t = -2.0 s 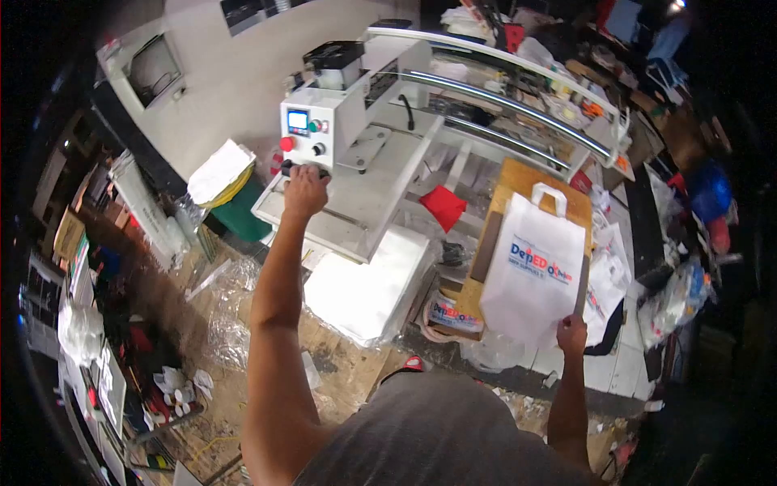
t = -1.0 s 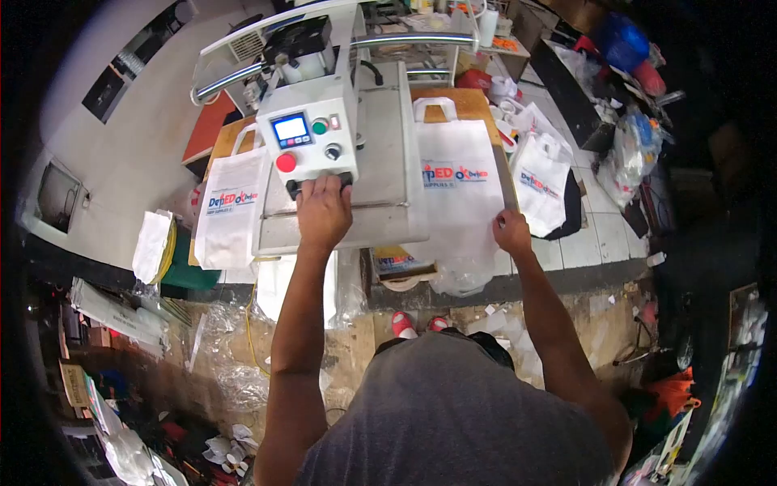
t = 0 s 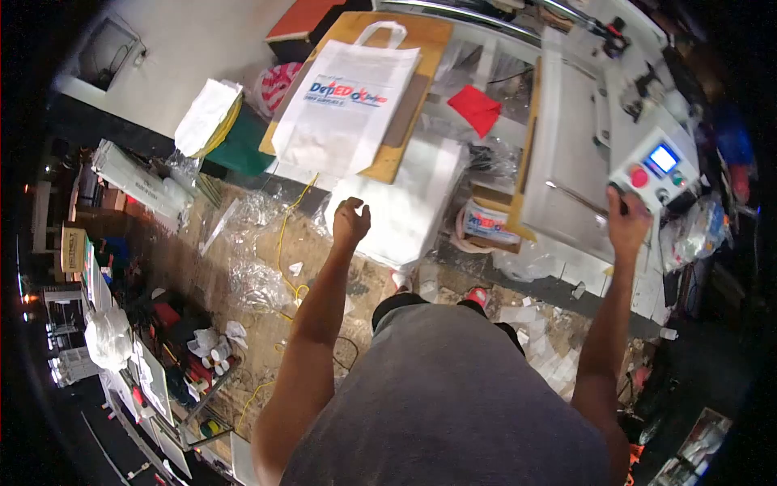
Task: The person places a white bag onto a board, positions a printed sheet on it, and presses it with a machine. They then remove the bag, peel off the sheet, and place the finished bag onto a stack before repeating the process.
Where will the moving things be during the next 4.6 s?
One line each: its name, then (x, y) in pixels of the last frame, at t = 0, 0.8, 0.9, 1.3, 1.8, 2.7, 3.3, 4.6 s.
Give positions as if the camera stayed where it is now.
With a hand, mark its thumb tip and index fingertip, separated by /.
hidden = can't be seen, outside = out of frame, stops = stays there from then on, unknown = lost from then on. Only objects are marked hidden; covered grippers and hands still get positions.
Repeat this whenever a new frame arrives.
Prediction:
white tote bag: (401, 207) (393, 201) (385, 213) (379, 299) (224, 40) (342, 104) stops
printed logo transfer sheet: hidden hidden hidden hidden hidden hidden (491, 224) (437, 206)
left hand: (366, 205)/(361, 200) (342, 202)/(337, 198) (347, 211)/(344, 206) (326, 276)/(339, 228) (163, 75)/(139, 60) (288, 116)/(287, 100) (261, 237)/(257, 237) (403, 207)/(413, 178)
right hand: (611, 188)/(619, 199) (580, 223)/(606, 222) (514, 265)/(534, 263) (446, 317)/(478, 300) outside (375, 110)/(380, 100) (478, 224)/(480, 225) (443, 194)/(440, 198)

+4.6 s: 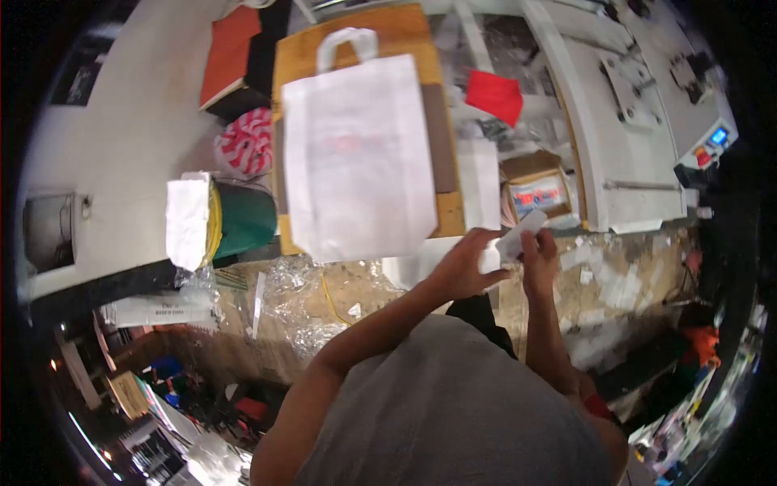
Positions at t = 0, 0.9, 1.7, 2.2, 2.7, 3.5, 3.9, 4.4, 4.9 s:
printed logo transfer sheet: (520, 237) (350, 147) stops
left hand: (505, 270)/(500, 231) (298, 179)/(289, 164) (302, 189)/(297, 173) (359, 234)/(356, 222) (364, 223)/(363, 216) (363, 218)/(358, 214) (359, 218)/(355, 212) (364, 216)/(359, 209) (365, 216)/(359, 210)
right hand: (527, 228)/(523, 231) (394, 173)/(396, 152) (394, 172)/(395, 152) (537, 234)/(542, 233) (705, 186)/(713, 191) (683, 166)/(685, 174) (683, 167)/(688, 174) (688, 171)/(691, 181) (686, 170)/(689, 180)

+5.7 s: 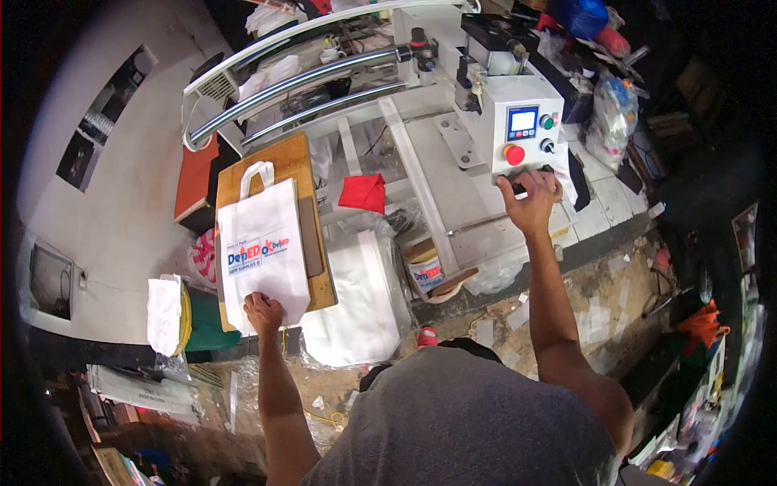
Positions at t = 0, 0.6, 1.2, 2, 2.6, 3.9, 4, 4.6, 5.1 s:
heat press head with control box: (492, 136) (489, 143) (431, 150) (267, 222) (234, 241) (230, 229) stops
white tote bag: (352, 304) (352, 304) (352, 304) (352, 304) (355, 312) (486, 279) (515, 215) (478, 194) (478, 196)
left hand: (267, 298)/(263, 294) (266, 299)/(263, 296) (265, 302)/(263, 298) (291, 264)/(275, 253) (235, 268)/(229, 267) (384, 287)/(370, 257) (404, 212)/(395, 176) (445, 214)/(436, 197) (449, 211)/(435, 198)
right hand: (498, 178)/(514, 184) (493, 180)/(509, 182) (424, 208)/(445, 206) (361, 237)/(354, 229) (372, 292)/(390, 279) (569, 197)/(572, 167) (604, 131)/(606, 109) (514, 174)/(511, 164) (520, 172)/(524, 163)

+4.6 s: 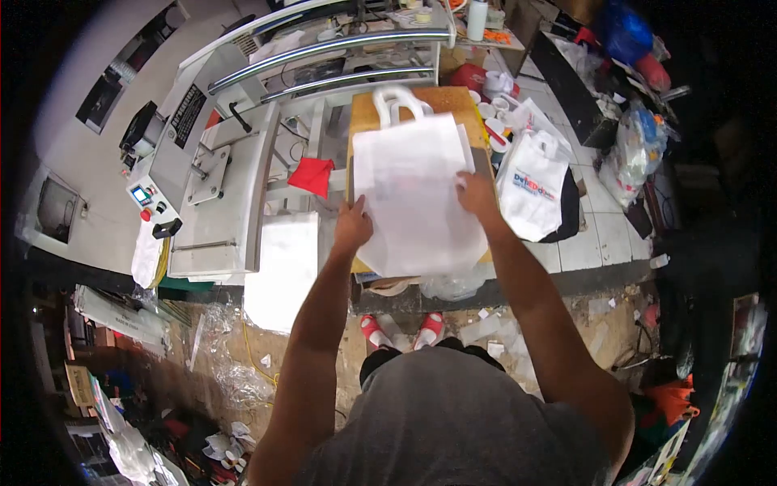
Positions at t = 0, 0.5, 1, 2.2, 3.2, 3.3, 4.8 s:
printed logo transfer sheet: hidden hidden hidden hidden (364, 256) (358, 257) (419, 187)
left hand: (364, 211)/(360, 192) (368, 209)/(357, 194) (369, 209)/(364, 196) (343, 282)/(341, 283) (359, 258)/(355, 255) (365, 270)/(362, 266) (388, 216)/(385, 196)
right hand: (459, 183)/(459, 171) (467, 181)/(476, 172) (469, 188)/(478, 179) (415, 312)/(419, 309) (508, 327)/(510, 329) (505, 322)/(508, 326) (454, 208)/(458, 190)

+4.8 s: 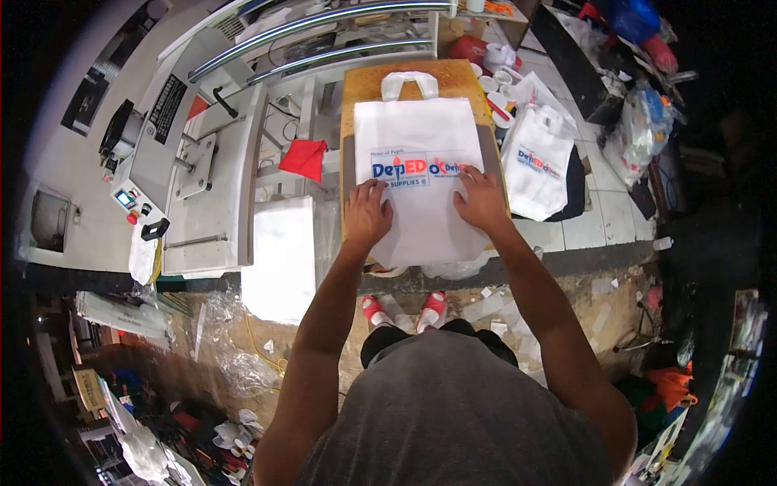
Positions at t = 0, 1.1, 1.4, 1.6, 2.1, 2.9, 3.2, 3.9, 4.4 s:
left hand: (386, 201)/(382, 180) (303, 227)/(295, 212) (165, 238)/(160, 235) (158, 228)/(151, 223) (171, 254)/(162, 243) (320, 348)/(320, 344) (288, 325)/(287, 319) (157, 222)/(160, 225) (166, 220)/(167, 223)
right hand: (458, 192)/(462, 172) (500, 212)/(508, 198) (488, 230)/(492, 223) (443, 221)/(448, 210) (410, 206)/(413, 186) (411, 204)/(416, 179) (410, 204)/(415, 179) (414, 231)/(418, 220) (422, 243)/(428, 234)

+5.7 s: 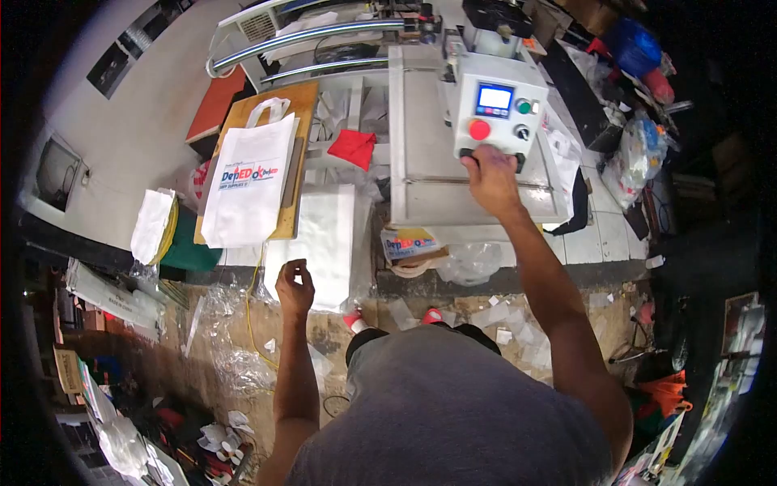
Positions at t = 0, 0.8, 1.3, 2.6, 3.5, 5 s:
heat press head with control box: (480, 134) (436, 120) (439, 117) (399, 122) stops
white tote bag: (316, 243) (331, 267) (324, 259) (324, 283) (243, 93) (265, 196)
left hand: (302, 263)/(303, 260) (280, 265)/(264, 258) (267, 262)/(262, 263) (257, 294)/(264, 285) (153, 133)/(150, 114) (219, 300)/(218, 298)
right hand: (465, 158)/(475, 156) (467, 156)/(473, 153) (471, 155)/(478, 149) (332, 305)/(325, 302) (208, 84)/(209, 68) (390, 257)/(395, 257)

